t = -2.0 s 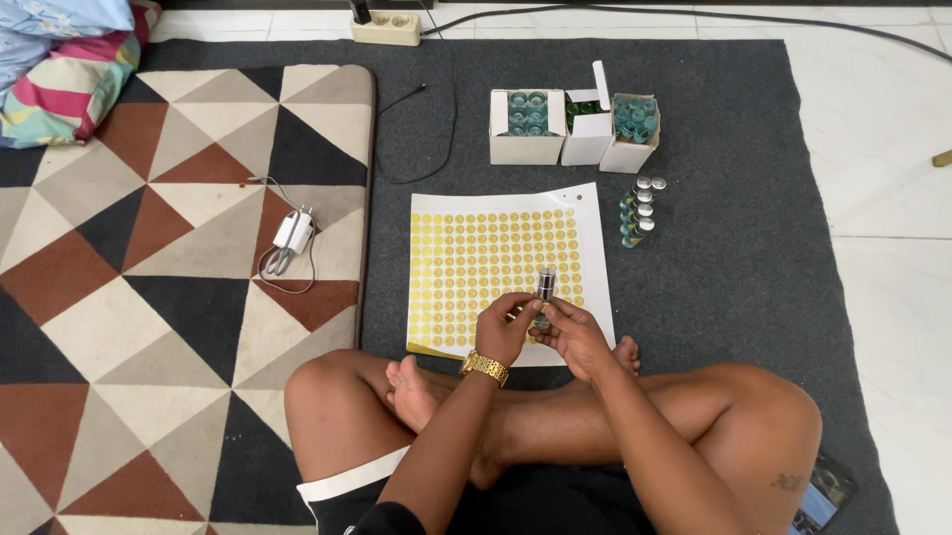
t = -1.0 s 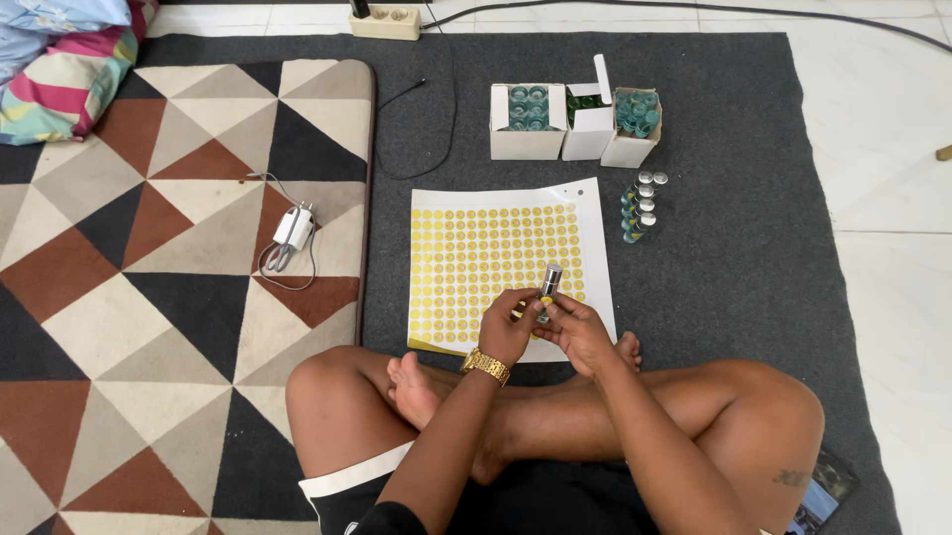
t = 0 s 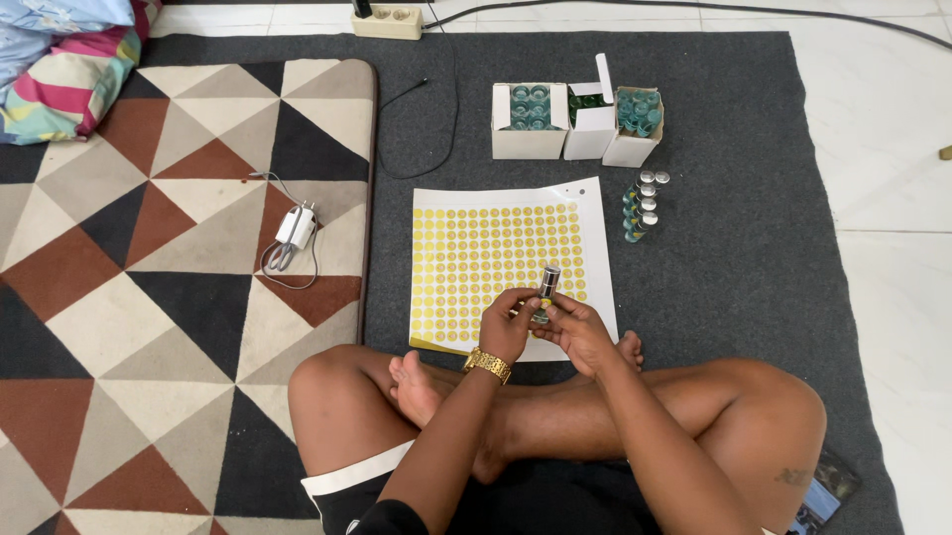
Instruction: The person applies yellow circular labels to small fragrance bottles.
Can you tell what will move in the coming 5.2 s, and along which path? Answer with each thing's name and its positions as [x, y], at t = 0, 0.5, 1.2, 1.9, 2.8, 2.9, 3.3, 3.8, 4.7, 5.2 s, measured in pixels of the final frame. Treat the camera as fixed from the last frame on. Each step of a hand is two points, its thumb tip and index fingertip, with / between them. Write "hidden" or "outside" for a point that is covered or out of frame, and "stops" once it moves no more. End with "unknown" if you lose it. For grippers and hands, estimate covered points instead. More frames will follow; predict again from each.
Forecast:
left hand: [538, 297]/[537, 291] [542, 297]/[538, 292] [542, 299]/[539, 292] [542, 299]/[540, 292] [543, 305]/[541, 291] [540, 302]/[541, 289] [541, 299]/[541, 289] [545, 299]/[537, 291] [553, 317]/[550, 294] [547, 313]/[544, 292]

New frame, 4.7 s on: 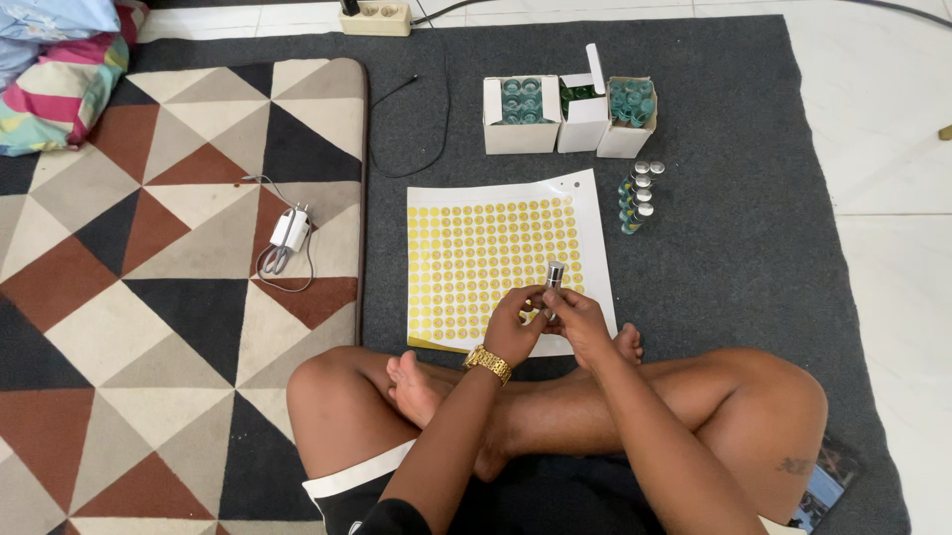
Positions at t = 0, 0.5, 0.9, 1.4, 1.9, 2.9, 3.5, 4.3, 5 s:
small glass fragrance bottle with silver cap: [552, 290] [546, 287] [544, 288] [539, 291] [539, 291] [671, 192] [681, 197] [661, 184] [656, 177]
round yellow label sticker: [542, 295] [544, 294] [544, 294] [540, 298] [540, 298] [667, 203] hidden hidden hidden
left hand: [550, 312]/[546, 289] [544, 307]/[541, 287] [543, 306]/[538, 286] [537, 291]/[533, 292] [529, 288]/[533, 293] [546, 305]/[545, 286] [557, 309]/[555, 296] [564, 315]/[561, 299] [568, 310]/[567, 293]
right hand: [544, 289]/[540, 293] [548, 290]/[540, 286] [546, 294]/[539, 282] [543, 299]/[534, 287] [543, 299]/[535, 289] [649, 207]/[664, 194] [666, 216]/[667, 209] [647, 211]/[663, 195] [650, 214]/[654, 201]

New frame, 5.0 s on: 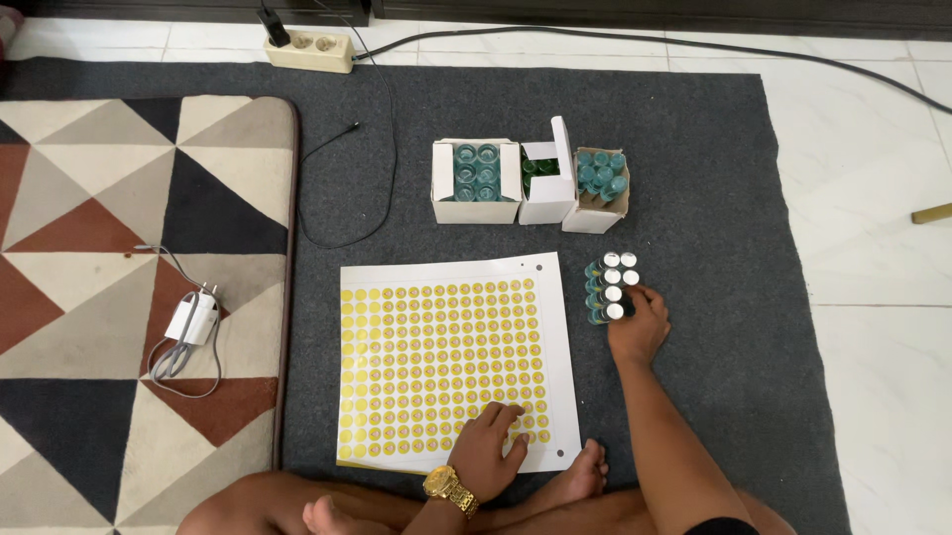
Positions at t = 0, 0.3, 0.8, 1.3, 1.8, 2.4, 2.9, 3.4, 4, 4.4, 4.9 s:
left hand: [526, 437]/[525, 411] [526, 437]/[524, 412] [498, 435]/[502, 400] [487, 439]/[484, 390] [487, 440]/[466, 393] [508, 472]/[465, 394] stops
right hand: [618, 303]/[623, 288] [619, 301]/[625, 284] [619, 359]/[622, 316] [601, 430]/[601, 412] [575, 379]/[555, 349] [642, 200]/[635, 196] [615, 191]/[626, 170] [619, 197]/[629, 179] [610, 201]/[617, 186] [629, 185]/[645, 177] [670, 197]/[662, 193]

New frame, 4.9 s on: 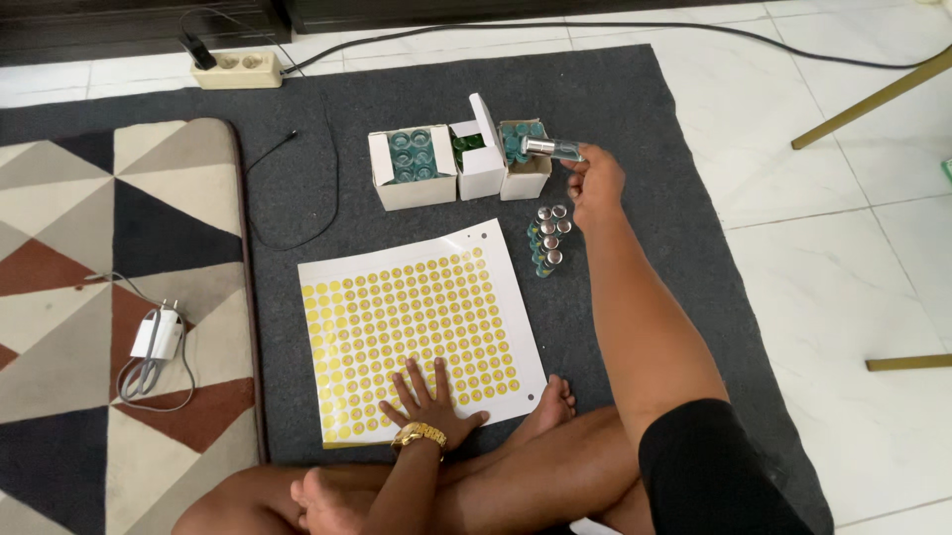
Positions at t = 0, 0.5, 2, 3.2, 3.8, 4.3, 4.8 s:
small glass fragrance bottle with silver cap: [553, 149] [496, 270] [348, 346] [326, 337] stops
left hand: [489, 418]/[437, 360] [483, 417]/[432, 360] [350, 370]/[351, 354] [322, 352]/[329, 345] stops
right hand: [583, 148]/[577, 147] [509, 272]/[495, 264] [428, 395]/[426, 391] [366, 343]/[364, 338] [347, 332]/[343, 323] [346, 331]/[339, 323] [350, 332]/[347, 327]

